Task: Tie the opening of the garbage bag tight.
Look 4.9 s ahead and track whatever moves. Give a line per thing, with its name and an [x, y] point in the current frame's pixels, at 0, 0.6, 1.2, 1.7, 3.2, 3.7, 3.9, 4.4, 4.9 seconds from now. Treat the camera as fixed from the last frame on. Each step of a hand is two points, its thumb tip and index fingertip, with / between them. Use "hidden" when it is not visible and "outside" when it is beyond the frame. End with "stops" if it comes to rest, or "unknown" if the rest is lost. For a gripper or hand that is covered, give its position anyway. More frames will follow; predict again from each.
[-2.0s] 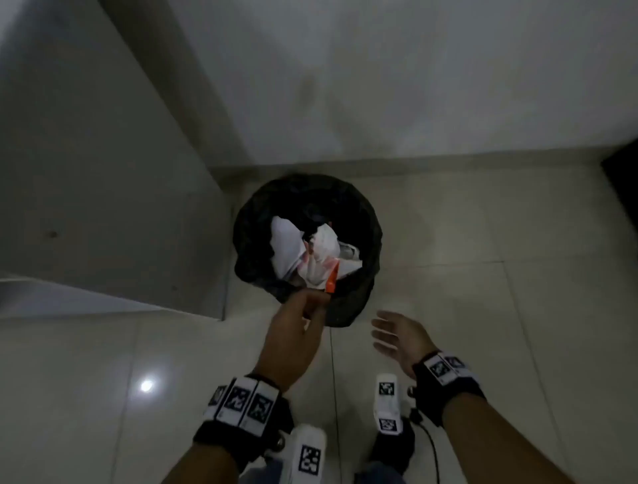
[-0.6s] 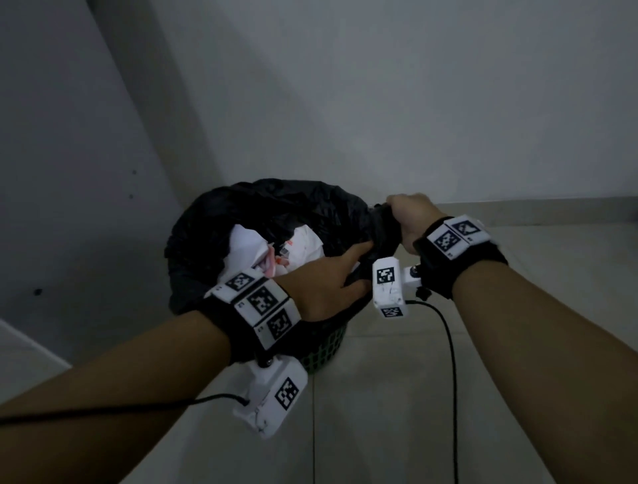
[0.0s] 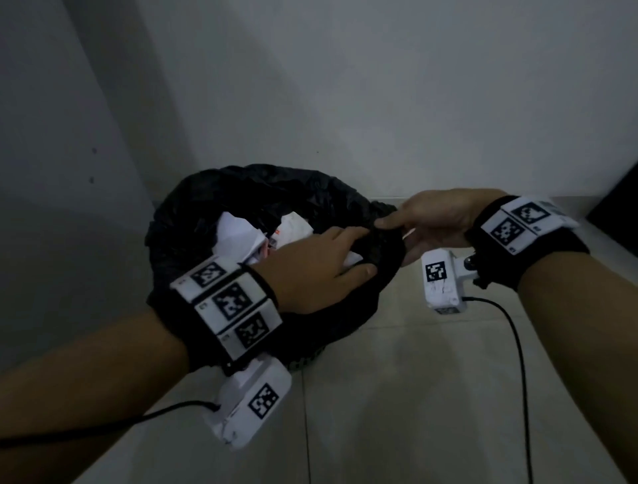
black garbage bag with red drawstring: [274, 245] [261, 244] [255, 232] [255, 235] [264, 216] [249, 222] [236, 226] [252, 206] [253, 164]
left hand: [374, 267]/[370, 225] [323, 286]/[310, 306] [335, 298]/[330, 288] [308, 300]/[325, 267] [145, 89]/[160, 95] [208, 36]/[206, 14] [182, 75]/[171, 0] [149, 153]/[154, 170] outside
right hand: [377, 229]/[381, 239] [345, 190]/[339, 193] [309, 136]/[298, 138] [282, 109]/[282, 116] [323, 25]/[316, 40] [171, 10]/[211, 29] [175, 54]/[184, 52] outside outside

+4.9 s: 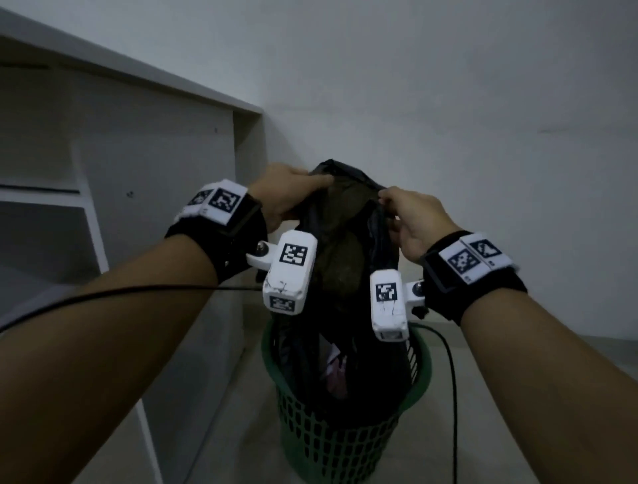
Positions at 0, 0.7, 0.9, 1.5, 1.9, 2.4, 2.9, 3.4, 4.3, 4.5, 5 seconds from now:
black garbage bag with red drawstring: [341, 299] [357, 336] [360, 325] [357, 312] [350, 304] [350, 299] [368, 294] [366, 305] [367, 292] [361, 282] [368, 304]
left hand: [333, 183]/[329, 190] [388, 225]/[379, 225] [377, 240]/[374, 223] [356, 224]/[379, 200] [318, 336]/[302, 326] [320, 172]/[328, 175] [351, 160]/[347, 156] [368, 238]/[353, 228] [388, 214]/[349, 172] [413, 110]/[371, 57] [361, 181]/[378, 193]
right hand: [379, 195]/[379, 195] [370, 280]/[378, 280] [370, 253]/[377, 248] [353, 209]/[353, 218] [383, 216]/[380, 210] [389, 213]/[390, 212] [409, 202]/[411, 205] [354, 202]/[364, 214] [414, 69]/[406, 79] [399, 67]/[392, 75] [375, 73]/[376, 72]

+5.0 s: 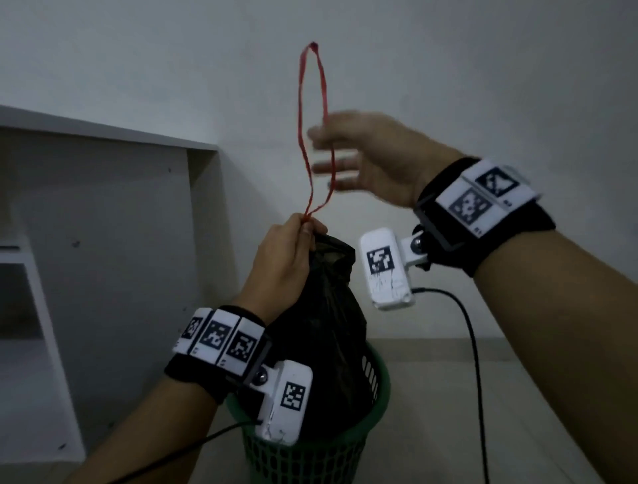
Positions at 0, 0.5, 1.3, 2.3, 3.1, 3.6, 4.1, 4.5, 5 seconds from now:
black garbage bag with red drawstring: [319, 334] [304, 333] [308, 319] [315, 332] [314, 333] [315, 322] [308, 316] [309, 323] [313, 322]
left hand: [307, 221]/[323, 232] [276, 231]/[293, 242] [221, 219]/[229, 238] [308, 246]/[306, 255] [296, 244]/[293, 255] [317, 238]/[308, 232] [309, 133]/[333, 146] [315, 131]/[326, 145] [352, 206]/[347, 191]
right hand: [308, 136]/[310, 133] [328, 120]/[307, 93] [347, 224]/[353, 224] [350, 239]/[347, 232] [334, 248]/[334, 248] [350, 192]/[345, 194] [342, 90]/[333, 85] [345, 175]/[342, 157] [347, 151]/[326, 163]

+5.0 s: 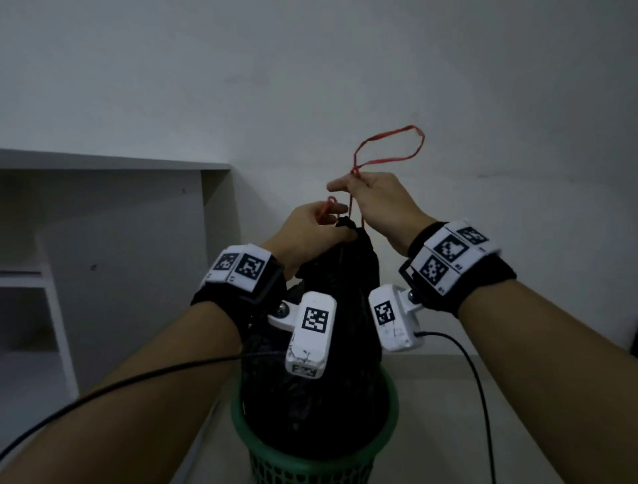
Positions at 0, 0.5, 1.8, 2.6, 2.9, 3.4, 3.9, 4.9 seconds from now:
left hand: [355, 228]/[351, 213] [356, 228]/[349, 244] [336, 186]/[335, 205] [317, 226]/[330, 237] [329, 228]/[340, 244] [311, 222]/[328, 244] [346, 221]/[356, 235] [331, 235]/[331, 240]
right hand: [349, 175]/[330, 186] [372, 181]/[366, 191] [360, 189]/[353, 211] [347, 241]/[334, 238] [343, 225]/[344, 214] [351, 206]/[359, 197] [336, 209]/[350, 200] [336, 243]/[324, 240]

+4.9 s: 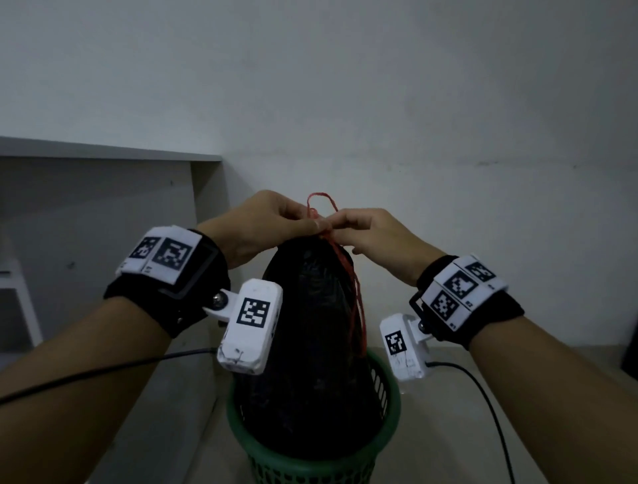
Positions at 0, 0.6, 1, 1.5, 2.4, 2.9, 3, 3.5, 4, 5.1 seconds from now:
black garbage bag with red drawstring: [309, 344] [310, 345] [314, 344] [314, 343] [310, 347] [312, 348] [312, 348] [308, 349] [303, 359] [313, 354]
left hand: [326, 226]/[325, 232] [321, 229]/[320, 224] [316, 223]/[313, 217] [310, 226]/[306, 221] [301, 221]/[297, 217] [295, 223]/[294, 224] [294, 226]/[294, 227] [291, 217]/[286, 218] [330, 188]/[326, 195] [333, 236]/[329, 237]
right hand: [332, 235]/[319, 231] [325, 222]/[311, 223] [328, 209]/[333, 231] [363, 179]/[382, 230] [332, 254]/[316, 243] [343, 229]/[340, 244] [344, 232]/[348, 249] [361, 230]/[365, 233] [331, 231]/[307, 250] [335, 206]/[322, 219]

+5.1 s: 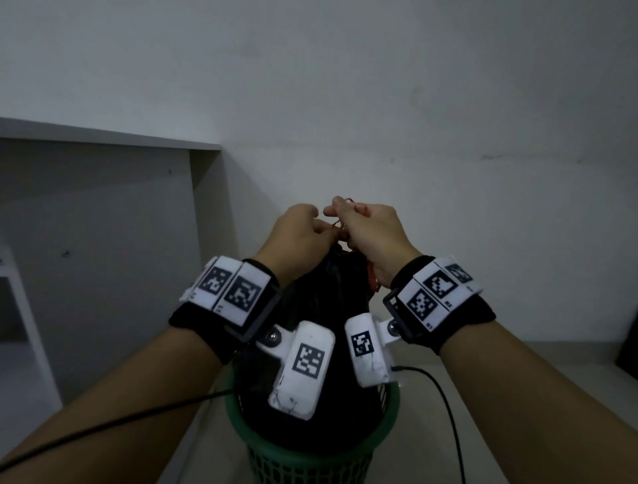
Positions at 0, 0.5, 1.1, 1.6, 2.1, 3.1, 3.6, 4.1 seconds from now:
black garbage bag with red drawstring: [314, 347] [307, 352] [317, 352] [313, 347] [313, 349] [307, 344] [304, 349] [297, 349]
left hand: [336, 228]/[332, 228] [318, 229]/[334, 235] [345, 248]/[354, 258] [323, 229]/[332, 242] [319, 235]/[327, 244] [316, 224]/[325, 238] [313, 230]/[314, 240] [308, 234]/[315, 245]
right hand: [338, 197]/[325, 210] [339, 261]/[342, 267] [336, 225]/[340, 232] [338, 241]/[341, 245] [339, 242]/[342, 239] [339, 216]/[334, 210] [294, 256]/[308, 245] [299, 248]/[298, 262]

